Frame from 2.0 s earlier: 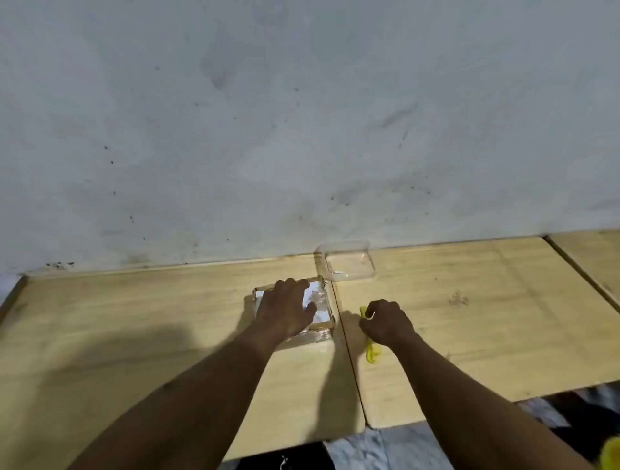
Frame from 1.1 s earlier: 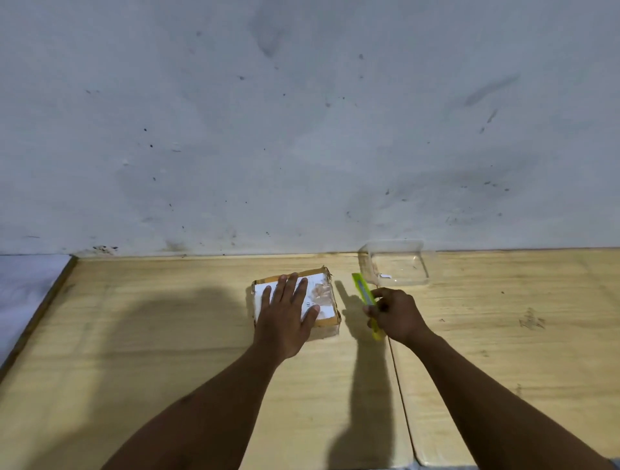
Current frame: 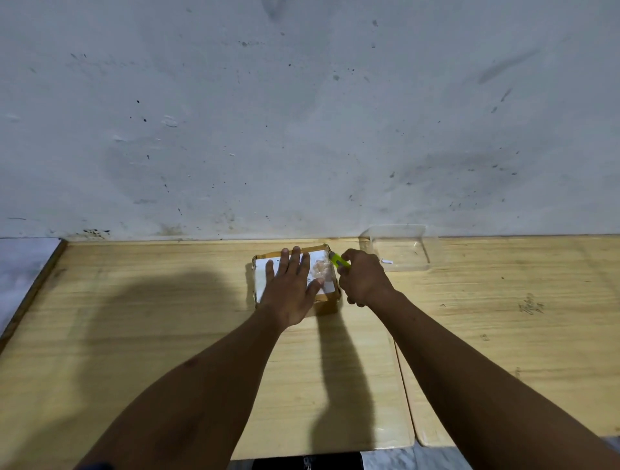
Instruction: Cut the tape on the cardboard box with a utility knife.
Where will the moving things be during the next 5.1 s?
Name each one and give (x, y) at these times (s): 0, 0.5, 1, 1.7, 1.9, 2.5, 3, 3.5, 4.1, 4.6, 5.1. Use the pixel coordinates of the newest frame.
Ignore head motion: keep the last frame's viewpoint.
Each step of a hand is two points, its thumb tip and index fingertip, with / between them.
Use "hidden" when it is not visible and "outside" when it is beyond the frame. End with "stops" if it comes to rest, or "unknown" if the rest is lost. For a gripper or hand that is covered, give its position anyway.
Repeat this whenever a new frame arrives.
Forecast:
yellow-green utility knife: (349, 269) (346, 272) (351, 295) (383, 281) (379, 284) (385, 286) (375, 291) (370, 270) (370, 274) (370, 301) (379, 290)
cardboard box with white label: (295, 280) (296, 280) (295, 280) (297, 283) (298, 282) (318, 275) (320, 279) (320, 270) stops
left hand: (315, 277)/(305, 252) (316, 275)/(304, 250) (315, 274)/(304, 250) (309, 277)/(308, 252) (303, 285)/(317, 265) (338, 271)/(326, 249) (337, 275)/(333, 251) (334, 265)/(327, 243) (336, 264)/(325, 239) stops
right hand: (345, 274)/(342, 268) (345, 283)/(344, 273) (352, 304)/(350, 295) (379, 274)/(379, 271) (378, 278)/(373, 264) (388, 288)/(379, 267) (375, 295)/(371, 272) (371, 272)/(365, 253) (371, 275)/(363, 257) (366, 302)/(356, 285) (369, 280)/(371, 277)

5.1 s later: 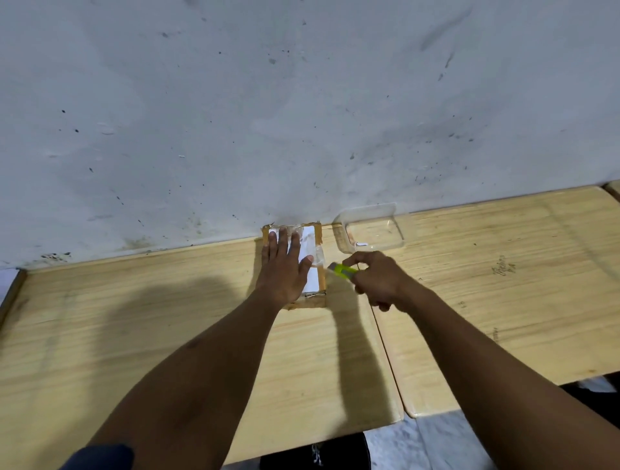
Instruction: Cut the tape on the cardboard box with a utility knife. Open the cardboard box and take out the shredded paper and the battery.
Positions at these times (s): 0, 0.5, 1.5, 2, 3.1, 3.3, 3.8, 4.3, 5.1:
yellow-green utility knife: (351, 274) (352, 256) (359, 256) (349, 260) (352, 284) (354, 287) (354, 307) (371, 287) (364, 328)
cardboard box with white label: (294, 265) (292, 277) (291, 269) (293, 270) (292, 269) (294, 269) (294, 269) (295, 280) (282, 299)
left hand: (307, 255)/(293, 231) (314, 278)/(323, 253) (317, 258)/(306, 234) (318, 256)/(305, 231) (317, 256)/(303, 232) (317, 256)/(303, 231) (317, 256)/(303, 231) (344, 282)/(314, 245) (291, 338)/(279, 274)
right hand: (339, 266)/(342, 262) (353, 261)/(343, 240) (364, 263)/(351, 238) (353, 266)/(341, 241) (356, 286)/(340, 264) (358, 289)/(341, 263) (359, 312)/(339, 290) (367, 286)/(360, 275) (315, 282)/(315, 249)

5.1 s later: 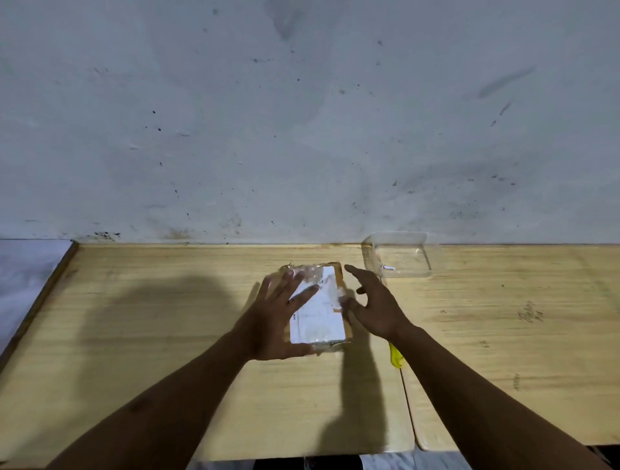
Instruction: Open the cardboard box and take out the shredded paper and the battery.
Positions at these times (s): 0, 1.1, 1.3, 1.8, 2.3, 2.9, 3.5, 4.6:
cardboard box with white label: (312, 308) (306, 289) (307, 292) (306, 284) (303, 269) (303, 268) (302, 268) (301, 274)
white shredded paper: hidden hidden (282, 272) (282, 272) (282, 272) (272, 256) (272, 270) (261, 324)
left hand: (315, 347)/(312, 284) (256, 267)/(277, 266) (253, 268)/(266, 263) (267, 255)/(267, 243) (264, 242)/(264, 231) (261, 241)/(264, 231) (261, 238)/(264, 230) (246, 280)/(268, 284)
right hand: (344, 297)/(348, 266) (324, 298)/(327, 277) (325, 272)/(337, 253) (324, 273)/(336, 236) (315, 258)/(333, 223) (299, 282)/(293, 259) (295, 286)/(288, 263) (286, 329)/(278, 286)

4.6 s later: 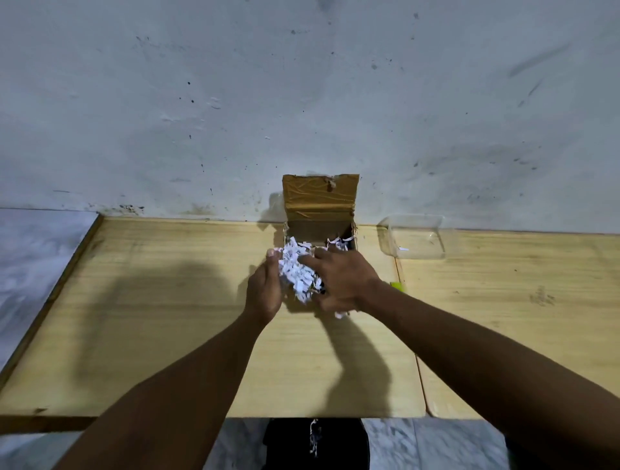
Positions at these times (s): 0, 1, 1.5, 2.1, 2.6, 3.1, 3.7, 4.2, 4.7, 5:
white shredded paper: (305, 271) (312, 328) (327, 334) (318, 328) (315, 323) (317, 322) (315, 325) (325, 327) (329, 323) (323, 326)
left hand: (271, 250)/(289, 256) (286, 337)/(279, 309) (326, 332)/(325, 310) (297, 306)/(299, 293) (283, 304)/(282, 293) (305, 311)/(306, 293) (304, 363)/(298, 305) (304, 331)/(289, 301) (323, 347)/(324, 335) (288, 323)/(282, 324)
right hand: (310, 296)/(301, 258) (309, 357)/(306, 304) (345, 329)/(348, 311) (342, 311)/(338, 294) (349, 322)/(352, 294) (353, 312)/(355, 286) (367, 339)/(361, 333) (348, 338)/(338, 327) (356, 329)/(347, 332) (367, 322)/(354, 321)

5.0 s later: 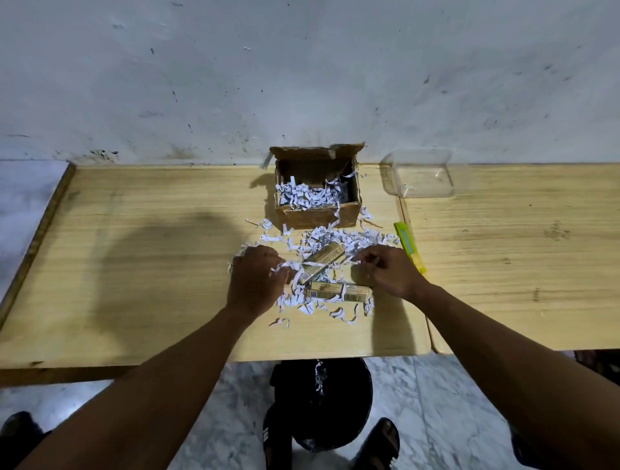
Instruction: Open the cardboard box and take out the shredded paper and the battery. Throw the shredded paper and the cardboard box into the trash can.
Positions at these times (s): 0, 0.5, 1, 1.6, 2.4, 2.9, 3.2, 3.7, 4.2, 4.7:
bunch of brown battery packs: (329, 274) (329, 274) (318, 268) (321, 253) (310, 257) (307, 263) (310, 248) (331, 234) (459, 232) (462, 240)
left hand: (286, 267)/(279, 270) (293, 290)/(305, 261) (274, 262)/(268, 240) (289, 259)/(280, 238) (286, 268)/(280, 236) (281, 276)/(280, 236) (290, 260)/(281, 234) (293, 260)/(285, 242) (261, 242)/(251, 221) (278, 260)/(261, 235)
right hand: (370, 265)/(356, 264) (364, 274)/(352, 258) (344, 290)/(345, 275) (335, 270)/(341, 249) (313, 265)/(301, 248) (308, 270)/(301, 256) (306, 261)/(307, 236) (324, 247)/(316, 216) (456, 242)/(462, 226) (439, 234)/(481, 213)

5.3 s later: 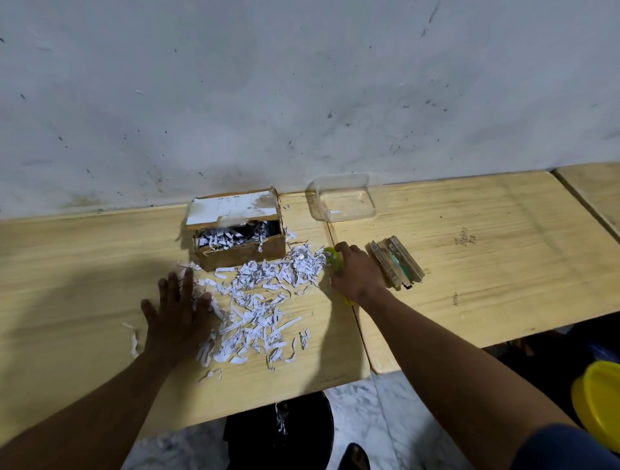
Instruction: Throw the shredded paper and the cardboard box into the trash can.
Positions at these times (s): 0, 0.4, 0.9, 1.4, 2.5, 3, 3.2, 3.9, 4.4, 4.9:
yellow-green utility knife: (340, 271) (353, 265) stops
white shredded paper: (256, 305) (256, 305) (256, 305) (251, 308) (255, 319) (249, 323) (247, 326) (249, 326) (251, 318) (254, 307)
left hand: (207, 299)/(186, 270) (208, 302)/(189, 273) (205, 301)/(189, 271) (198, 282)/(192, 263) (253, 297)/(240, 266) (184, 295)/(177, 274) (169, 322)/(146, 294) (233, 380)/(220, 295) (249, 369)/(232, 291) (257, 346)/(241, 277)
right hand: (336, 273)/(337, 252) (355, 266)/(352, 249) (348, 264)/(346, 242) (295, 242)/(286, 236) (286, 271)/(284, 259) (279, 280)/(274, 265) (265, 295)/(261, 277) (279, 344)/(279, 275) (269, 366)/(271, 285) (261, 343)/(260, 282)

